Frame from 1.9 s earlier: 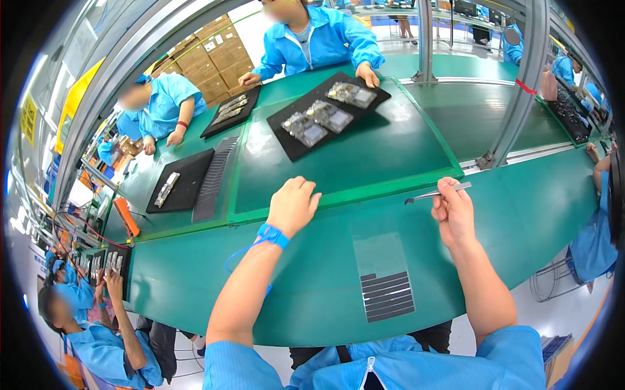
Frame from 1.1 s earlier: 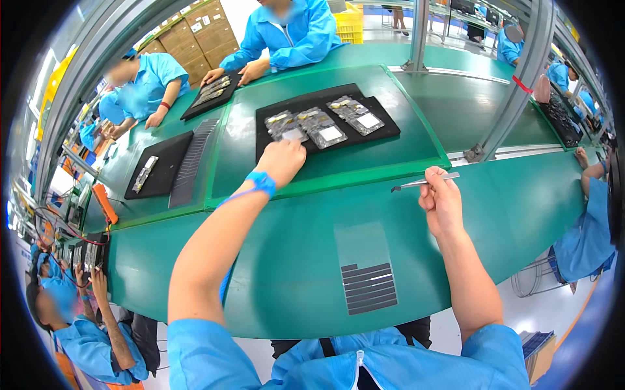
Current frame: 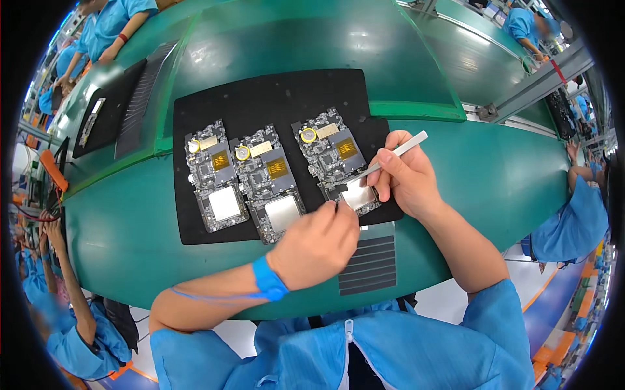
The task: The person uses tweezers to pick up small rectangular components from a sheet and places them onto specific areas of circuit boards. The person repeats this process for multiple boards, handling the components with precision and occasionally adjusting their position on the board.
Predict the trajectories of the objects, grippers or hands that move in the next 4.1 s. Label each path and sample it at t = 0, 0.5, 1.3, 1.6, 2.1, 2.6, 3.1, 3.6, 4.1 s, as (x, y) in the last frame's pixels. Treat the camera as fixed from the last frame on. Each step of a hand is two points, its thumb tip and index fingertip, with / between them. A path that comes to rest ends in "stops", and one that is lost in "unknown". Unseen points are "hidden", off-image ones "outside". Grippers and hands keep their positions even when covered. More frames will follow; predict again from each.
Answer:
metal tweezers: (388, 159) (397, 163) (384, 150) (376, 142) (372, 142) (372, 142) (372, 142) (372, 142) (398, 175)
left hand: (344, 230)/(350, 213) (345, 204)/(346, 202) (345, 239)/(354, 220) (346, 239)/(356, 222) (349, 240)/(356, 225) (350, 240)/(358, 225) (345, 239)/(356, 219) (340, 242)/(351, 214) (341, 241)/(348, 220)
right hand: (385, 148)/(386, 146) (397, 153)/(397, 149) (377, 144)/(380, 142) (369, 134)/(370, 130) (364, 138)/(364, 131) unknown

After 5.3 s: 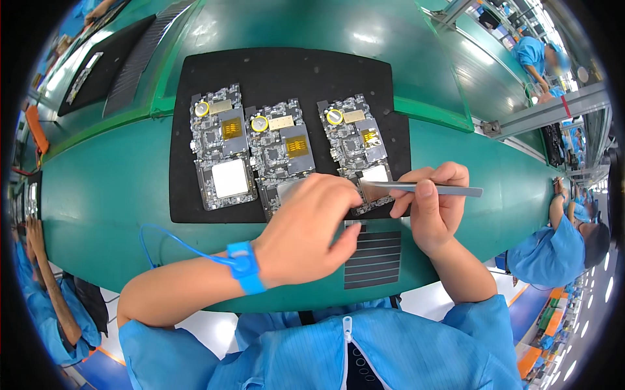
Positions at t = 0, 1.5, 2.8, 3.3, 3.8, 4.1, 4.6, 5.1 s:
metal tweezers: (424, 188) (339, 162) (340, 164) (339, 165) (342, 195) (338, 203) stops
left hand: (346, 225)/(354, 207) (289, 243)/(288, 207) (290, 241)/(295, 218) (289, 234)/(294, 220) (288, 242)/(294, 217) stops
right hand: (422, 186)/(430, 175) (337, 152)/(341, 146) (338, 154)/(342, 152) (335, 157)/(340, 152) (323, 197)/(331, 194) (315, 204)/(321, 202) (312, 206)/(317, 206) (310, 207)/(318, 196)

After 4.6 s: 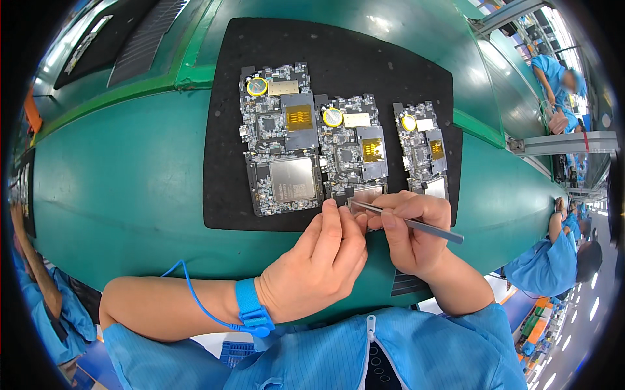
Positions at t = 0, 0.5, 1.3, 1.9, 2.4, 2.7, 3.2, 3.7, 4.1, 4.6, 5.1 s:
metal tweezers: (407, 221) (406, 221) (458, 240) (452, 235) (452, 221) (460, 225) (376, 136) (353, 137) (354, 137) (355, 137) (359, 162)
small black adhesive pad: hidden hidden (405, 235) (405, 235) (406, 235) (411, 229) (293, 163) (281, 165) stops
left hand: (343, 250)/(350, 225) (341, 247)/(351, 227) (371, 281)/(399, 254) (371, 281)/(397, 256) unknown
right hand: (379, 216)/(383, 216) (374, 216)/(388, 207) (455, 234)/(456, 232) (448, 229)/(448, 227) (448, 217)/(446, 217) (463, 217)/(461, 216) (369, 125)/(369, 128) (343, 125)/(350, 128) (343, 127)/(349, 130) (341, 128)/(349, 130) (336, 161)/(350, 152)

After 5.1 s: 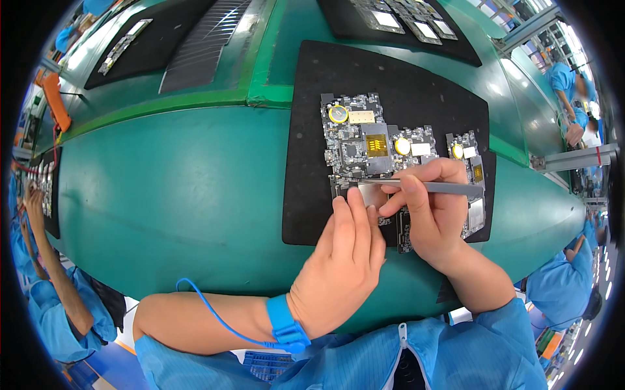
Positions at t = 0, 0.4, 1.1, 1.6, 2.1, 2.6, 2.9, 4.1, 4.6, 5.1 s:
metal tweezers: (422, 186) (412, 194) (454, 176) (496, 171) (531, 221) (562, 228) (551, 214) (475, 250) (474, 245) (475, 239)
black tray with three circuit boards: (393, 146) (393, 146) (393, 146) (391, 150) (487, 208) (517, 217) (541, 221) stops
black tray with three circuit boards: (405, 21) (405, 21) (405, 21) (405, 21) (405, 21) (406, 19) (403, 17) (409, 159) stops
left hand: (368, 258)/(365, 215) (369, 259)/(363, 215) (370, 250)/(365, 215) (266, 153)/(266, 160) (468, 199)/(459, 203) (385, 50)/(379, 50) (379, 43)/(374, 40) (427, 284)/(437, 266) stops
right hand: (404, 185)/(414, 178) (390, 193)/(399, 183) (451, 170)/(452, 155) (484, 178)/(476, 172) (525, 228)/(528, 217) (557, 228)/(564, 227) (550, 211)/(551, 209) (472, 245)/(464, 247) (473, 241)/(465, 243) (478, 232)/(470, 236)

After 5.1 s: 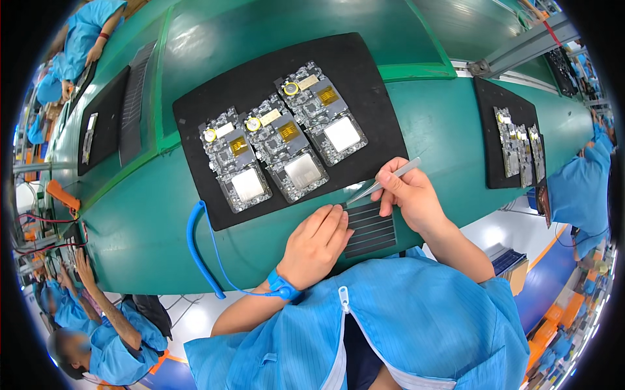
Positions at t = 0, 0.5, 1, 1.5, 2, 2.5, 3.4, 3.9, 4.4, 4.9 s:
metal tweezers: (385, 180) (384, 183) (383, 185) (396, 131) (358, 93) (356, 94) (362, 100) (372, 127) (352, 142) (377, 135)
small black adhesive pad: (345, 206) (345, 206) (345, 205) (349, 153) (327, 129) (326, 131) hidden hidden hidden hidden
right hand: (381, 172)/(380, 178) (380, 174)/(380, 180) (377, 178)/(377, 183) (396, 120)/(390, 124) (352, 81)/(352, 89) (348, 82)/(350, 91) (350, 99)/(353, 103) (360, 128)/(361, 125) (345, 147)/(349, 139) (358, 140)/(364, 134)

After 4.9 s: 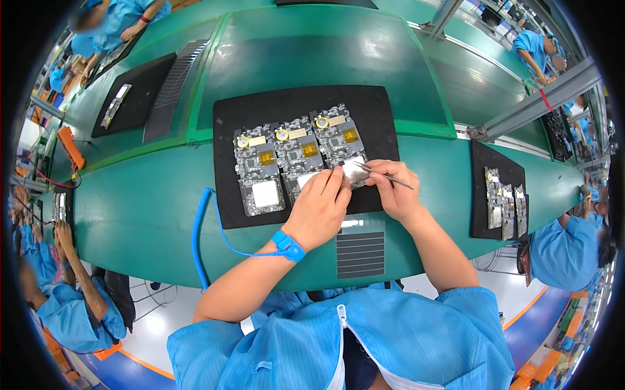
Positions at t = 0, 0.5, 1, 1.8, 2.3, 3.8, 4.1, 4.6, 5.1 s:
metal tweezers: (384, 175) (365, 181) (397, 172) (381, 228) (378, 225) (389, 226) (385, 226) (381, 223) (378, 187)
small black adhesive pad: hidden hidden hidden (339, 231) (339, 231) (339, 231) (339, 231) (340, 230) (334, 199)
left hand: (339, 202)/(346, 181) (339, 204)/(345, 184) (339, 198)/(347, 178) (338, 282)/(344, 250) stops
right hand: (368, 177)/(373, 172) (356, 185)/(361, 181) (392, 170)/(391, 169) (374, 222)/(374, 225) (376, 218)/(375, 222) (397, 215)/(389, 220) (381, 221)/(380, 222) (373, 219)/(374, 221) (376, 181)/(374, 183)

